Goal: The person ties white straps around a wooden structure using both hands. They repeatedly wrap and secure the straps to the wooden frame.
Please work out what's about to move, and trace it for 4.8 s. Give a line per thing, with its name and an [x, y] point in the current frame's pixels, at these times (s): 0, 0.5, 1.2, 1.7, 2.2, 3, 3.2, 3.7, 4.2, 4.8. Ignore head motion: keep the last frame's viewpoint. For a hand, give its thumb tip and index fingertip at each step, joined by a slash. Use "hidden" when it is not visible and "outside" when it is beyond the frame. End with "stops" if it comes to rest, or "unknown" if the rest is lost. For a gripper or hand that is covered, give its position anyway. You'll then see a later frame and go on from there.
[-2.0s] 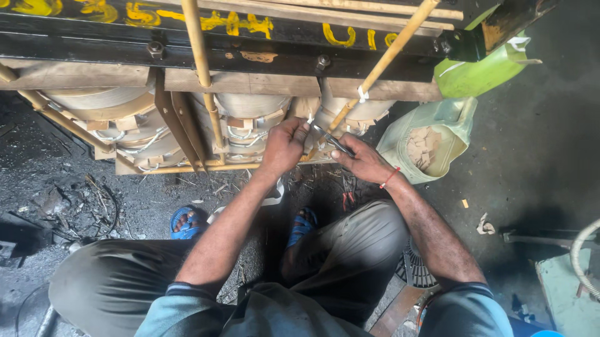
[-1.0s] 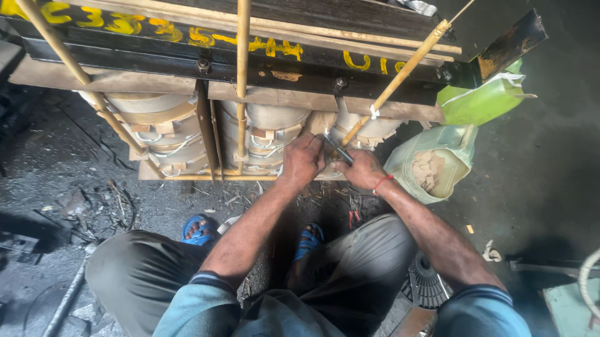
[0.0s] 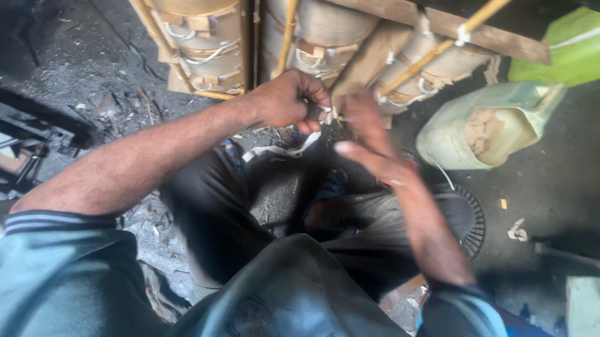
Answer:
white cloth strap: [302, 147] [268, 163] [257, 156] [258, 133] [261, 122] [254, 138] [258, 123] [254, 120] [251, 128] [257, 113]
left hand: [315, 112]/[325, 110] [205, 134]/[202, 122] [253, 115]/[255, 109] [231, 100]/[233, 99] [238, 96]/[237, 92] [254, 119]/[257, 123] [255, 130]/[252, 133] [252, 132]/[249, 134] [250, 138]/[248, 138] [257, 133]/[254, 127]
right hand: [346, 150]/[362, 98] [271, 125]/[273, 123] [271, 122]/[261, 120] [264, 116]/[264, 113] [261, 123]/[261, 115] [264, 123]/[269, 110] [269, 115]/[262, 110] [247, 139]/[255, 126] [253, 129]/[259, 130] [256, 115]/[258, 114]

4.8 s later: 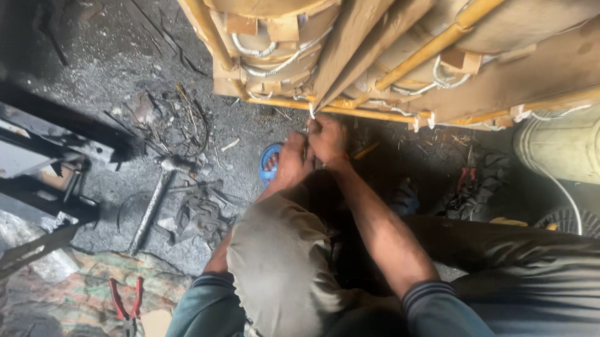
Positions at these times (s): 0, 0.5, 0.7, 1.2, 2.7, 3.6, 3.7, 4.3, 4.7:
white cloth strap: [312, 116] [304, 153] [312, 155] [311, 153] [298, 158] [305, 156] [305, 156] [314, 147] [314, 147]
left hand: [312, 143]/[310, 135] [308, 129]/[311, 129] [310, 126]/[313, 129] [306, 131]/[304, 125] [300, 125]/[306, 128] [303, 125]/[308, 125] [301, 125]/[306, 124] [306, 121]/[307, 122] [311, 135]/[309, 130]
right hand: [311, 119]/[311, 116] [312, 141]/[306, 137] [316, 119]/[314, 114] [315, 124]/[325, 118] [301, 142]/[309, 136] [309, 124]/[312, 119] [310, 121]/[312, 118] [320, 122]/[317, 117] [318, 145]/[315, 139]

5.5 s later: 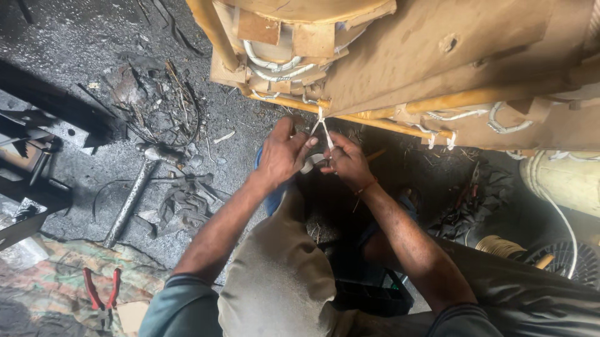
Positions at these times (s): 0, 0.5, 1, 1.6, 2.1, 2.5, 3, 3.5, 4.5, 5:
metal scissors: hidden hidden hidden [524, 268] [432, 203] [331, 133] [329, 122] [327, 122] hidden hidden
white cloth strap: [318, 155] [323, 161] [305, 159] [316, 154] [323, 158] [314, 150] [319, 148] [325, 149] [325, 154] [327, 162]
left hand: [314, 140]/[308, 135] [311, 134]/[303, 130] [284, 99]/[286, 95] [295, 113]/[301, 101] [305, 116]/[316, 115] [308, 113]/[309, 112] [310, 119]/[312, 112] [309, 119]/[311, 112] [280, 139]/[270, 110] [347, 119]/[353, 101]
right hand: [333, 148]/[324, 134] [348, 139]/[343, 137] [458, 272]/[462, 251] [515, 269]/[521, 274] unknown

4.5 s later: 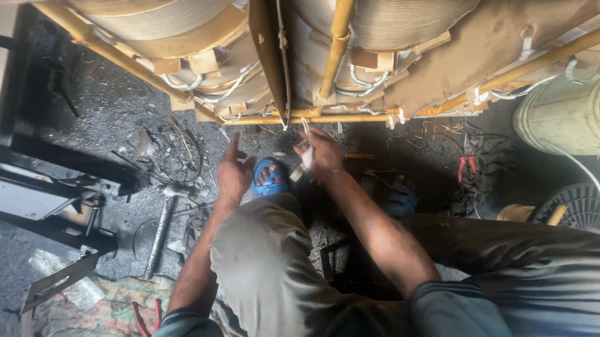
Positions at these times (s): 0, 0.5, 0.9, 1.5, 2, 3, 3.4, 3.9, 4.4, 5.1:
white cloth strap: [306, 159] [306, 166] [304, 134] [294, 141] [305, 134] [292, 142] [288, 130] [288, 129] [287, 126] [298, 181]
left hand: [255, 157]/[239, 135] [304, 121]/[304, 104] [269, 113]/[275, 113] [258, 105]/[265, 109] [282, 109]/[282, 116] [297, 154]/[292, 153] [291, 149]/[291, 154] [290, 152]/[288, 146] [289, 150]/[288, 146] [299, 152]/[295, 139]
right hand: [310, 133]/[307, 126] [309, 116]/[301, 114] [305, 119]/[300, 112] [296, 122]/[292, 113] [308, 146]/[313, 127] [284, 151]/[289, 133] [290, 174]/[290, 169] [322, 120]/[322, 111] [323, 119]/[317, 109] [286, 119]/[298, 122]

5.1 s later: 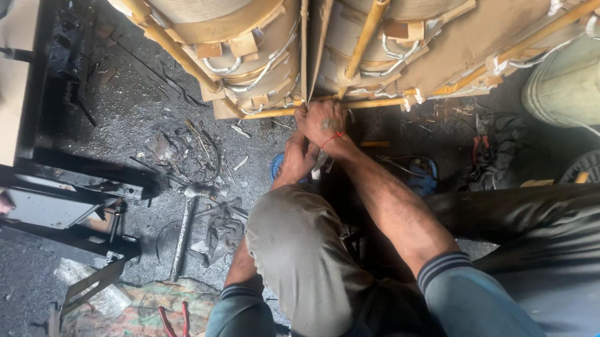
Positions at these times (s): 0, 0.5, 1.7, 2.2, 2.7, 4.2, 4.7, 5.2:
white cloth strap: [318, 168] [318, 168] [314, 128] [313, 131] [312, 111] [316, 126] [314, 142] [324, 143]
left hand: [317, 139]/[312, 127] [313, 140]/[309, 127] [313, 124]/[314, 123] [311, 126]/[291, 107] [292, 119]/[290, 118] [302, 121]/[306, 116] [302, 122]/[309, 119] [285, 115]/[284, 120]
right hand: [301, 108]/[312, 112] [297, 104]/[309, 111] [317, 111]/[316, 108] [319, 118]/[320, 112] [332, 106]/[336, 105] [317, 124]/[313, 115] [316, 118]/[310, 109] [333, 102]/[329, 98]

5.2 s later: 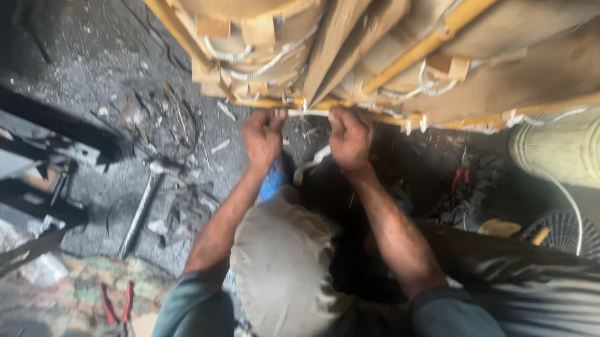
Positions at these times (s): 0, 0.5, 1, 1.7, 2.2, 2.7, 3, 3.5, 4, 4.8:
metal scissors: hidden hidden [366, 169] [345, 161] [330, 139] [321, 128] [321, 126] hidden hidden hidden
white cloth strap: [316, 157] [333, 163] [293, 151] [299, 173] [296, 170] [291, 161] [296, 161] [305, 177] [303, 157] [313, 143]
left hand: [284, 117]/[281, 121] [296, 126]/[296, 126] [288, 106]/[281, 107] [301, 119]/[296, 120] [300, 120]/[301, 119] [299, 118]/[302, 125] [298, 119]/[297, 121] [306, 137]/[304, 134] [329, 113]/[357, 94] [394, 45]/[394, 1]
right hand: [337, 119]/[334, 113] [342, 132]/[336, 129] [363, 191]/[370, 173] [355, 177]/[347, 172] [325, 153]/[335, 148] [321, 141]/[321, 133] [318, 142]/[332, 129] [339, 188]/[343, 174] [329, 106]/[326, 98] [336, 105]/[330, 100]

